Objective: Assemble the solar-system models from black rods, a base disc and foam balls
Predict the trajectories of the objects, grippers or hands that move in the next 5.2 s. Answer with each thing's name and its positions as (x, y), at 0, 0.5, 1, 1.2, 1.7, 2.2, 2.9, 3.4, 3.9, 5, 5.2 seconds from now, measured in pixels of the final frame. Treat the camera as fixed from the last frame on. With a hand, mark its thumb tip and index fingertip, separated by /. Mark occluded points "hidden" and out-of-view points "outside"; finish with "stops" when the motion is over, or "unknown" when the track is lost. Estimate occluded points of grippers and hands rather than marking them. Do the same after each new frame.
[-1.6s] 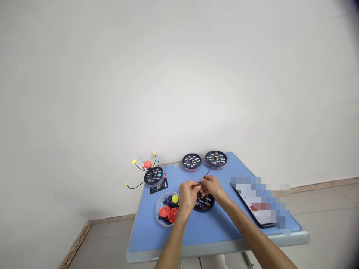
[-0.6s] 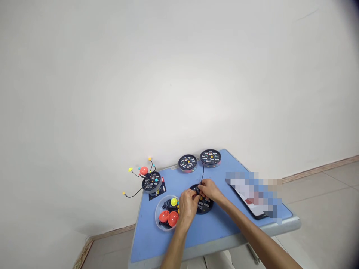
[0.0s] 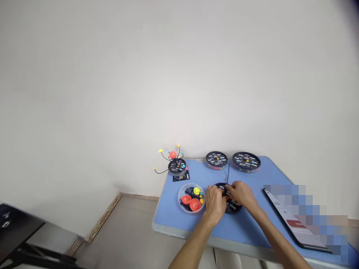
black ring-ended connector rod: hidden hidden (189, 191) (191, 182) (200, 187) hidden hidden (196, 185) (198, 184) (201, 185) (199, 187)
long curved black rod: hidden hidden hidden hidden hidden hidden hidden hidden (198, 205) (187, 186) (188, 200)
left hand: (225, 197)/(225, 195) (176, 200)/(182, 199) (170, 201)/(175, 201) (172, 196)/(178, 196) (189, 196)/(191, 200) (184, 201)/(187, 195) (182, 204)/(183, 209) (184, 204)/(191, 210) (191, 198)/(197, 200) (190, 182)/(190, 185) (193, 188)/(193, 188)
right hand: (225, 184)/(227, 190) (204, 193)/(204, 202) (188, 193)/(190, 189) (194, 183)/(194, 188) (201, 187)/(202, 191) (200, 197)/(199, 201) (204, 191)/(200, 195) (201, 185)/(201, 191) (202, 183)/(201, 190) (198, 182)/(200, 189) (196, 185)/(199, 191)

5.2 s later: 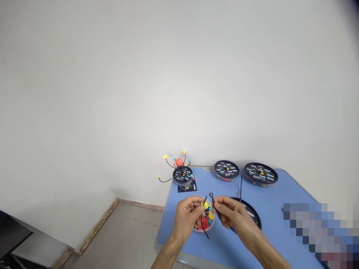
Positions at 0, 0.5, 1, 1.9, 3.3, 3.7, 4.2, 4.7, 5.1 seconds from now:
black ring-ended connector rod: (214, 203) (211, 224) (217, 233) (235, 256) outside outside outside outside outside
long curved black rod: (201, 218) (211, 251) (211, 253) outside (247, 256) outside outside outside (276, 258)
left hand: (207, 204)/(205, 203) (212, 225)/(211, 214) (207, 226)/(208, 220) (228, 255)/(224, 242) (232, 258)/(232, 248) outside outside (241, 262)/(240, 268) outside
right hand: (212, 201)/(214, 209) (213, 222)/(218, 239) (225, 222)/(223, 244) outside outside outside outside outside (268, 265)/outside

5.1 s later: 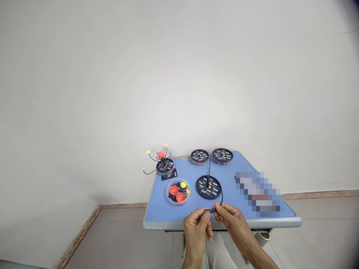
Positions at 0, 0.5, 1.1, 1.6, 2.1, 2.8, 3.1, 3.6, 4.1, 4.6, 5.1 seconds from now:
black ring-ended connector rod: (210, 212) (207, 212) (199, 212) (196, 214) (199, 215) (200, 215) (203, 215) (203, 215) (212, 190) (211, 175) (211, 175)
long curved black rod: (222, 200) (220, 203) (227, 200) (227, 210) (230, 209) (233, 210) (233, 210) (231, 211) (231, 186) (228, 171) (229, 172)
left hand: (211, 209)/(213, 214) (211, 214)/(210, 208) (192, 213)/(193, 211) (187, 215)/(188, 212) (191, 218)/(192, 213) (193, 216)/(193, 213) (196, 216)/(195, 214) (198, 215)/(198, 213) (211, 189)/(210, 187) (208, 176)/(209, 174) (208, 177)/(210, 175)
right hand: (216, 204)/(214, 212) (215, 204)/(213, 211) (221, 198)/(215, 203) (221, 207)/(220, 213) (224, 207)/(222, 212) (224, 207)/(222, 215) (224, 207)/(222, 215) (220, 206)/(219, 213) (218, 187)/(217, 190) (215, 171)/(216, 174) (214, 172)/(216, 175)

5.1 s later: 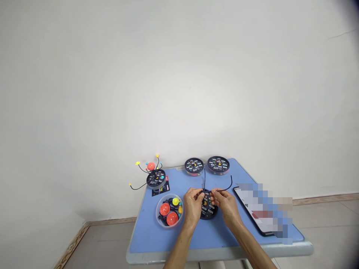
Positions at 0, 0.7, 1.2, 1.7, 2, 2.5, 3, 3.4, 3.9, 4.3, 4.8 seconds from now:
black ring-ended connector rod: (206, 191) (206, 192) (202, 192) (200, 191) (201, 191) (203, 193) (204, 196) (205, 198) stops
long curved black rod: (225, 189) (225, 190) (231, 187) (227, 184) (232, 191) (233, 195) (231, 198) (225, 192) (222, 194) stops
left hand: (203, 193)/(205, 190) (202, 194)/(205, 190) (204, 194)/(207, 194) (203, 192)/(205, 193) (203, 195)/(206, 195) (201, 197)/(206, 199) (198, 203)/(203, 194) (200, 202)/(205, 199) (162, 217)/(169, 208) (161, 217)/(165, 222) (158, 215)/(163, 218)
right hand: (209, 188)/(212, 191) (207, 194)/(209, 204) (209, 191)/(208, 198) (207, 190)/(205, 195) (207, 191)/(208, 196) (208, 191)/(208, 198) (209, 197)/(208, 203) (210, 198)/(207, 202) (183, 200)/(184, 207) (175, 202)/(173, 207) (174, 203)/(175, 208)

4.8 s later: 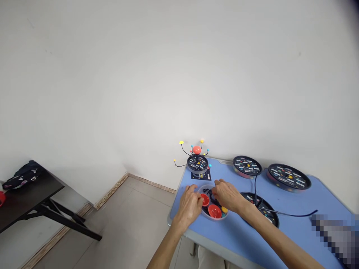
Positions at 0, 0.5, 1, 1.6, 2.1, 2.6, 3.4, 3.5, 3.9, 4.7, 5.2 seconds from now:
short curved black rod: hidden hidden (213, 191) (211, 187) (216, 179) (243, 205) (274, 233) (278, 237) (300, 257) (289, 265) outside
black ring-ended connector rod: hidden hidden hidden hidden hidden hidden (212, 192) (214, 189) (253, 245) (247, 262) (245, 267)
left hand: (199, 198)/(203, 202) (198, 197)/(205, 193) (199, 199)/(206, 199) (204, 187)/(209, 189) (209, 187)/(213, 194) (206, 201)/(206, 206) (205, 192)/(207, 197) (210, 191)/(212, 198) (247, 246)/(257, 245) (241, 267)/(245, 262) (230, 259)/(227, 248)
right hand: (217, 194)/(216, 198) (217, 191)/(214, 197) (219, 190)/(216, 196) (216, 187)/(209, 186) (216, 179)/(217, 185) (242, 206)/(240, 209) unknown

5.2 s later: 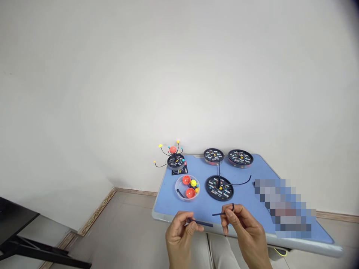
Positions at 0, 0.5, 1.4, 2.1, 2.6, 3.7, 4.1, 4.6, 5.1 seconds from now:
short curved black rod: (225, 213) (223, 220) (228, 215) (228, 214) (230, 211) (232, 203) (237, 194) (218, 194) (207, 177)
black ring-ended connector rod: (201, 223) (207, 223) (202, 218) (206, 218) (207, 216) (214, 211) (221, 209) (227, 217) (223, 180)
left hand: (192, 220)/(191, 215) (202, 224)/(202, 222) (192, 220)/(192, 216) (197, 221)/(197, 216) (198, 218)/(200, 214) (210, 213)/(209, 208) (222, 211)/(216, 200) (221, 185)/(223, 191) (208, 170)/(210, 178)
right hand: (228, 209)/(224, 214) (224, 215)/(218, 221) (230, 211)/(227, 217) (228, 208)/(226, 215) (226, 206)/(224, 213) (223, 204)/(222, 209) (224, 196)/(226, 207) (220, 199)/(225, 206) (223, 180)/(224, 179)

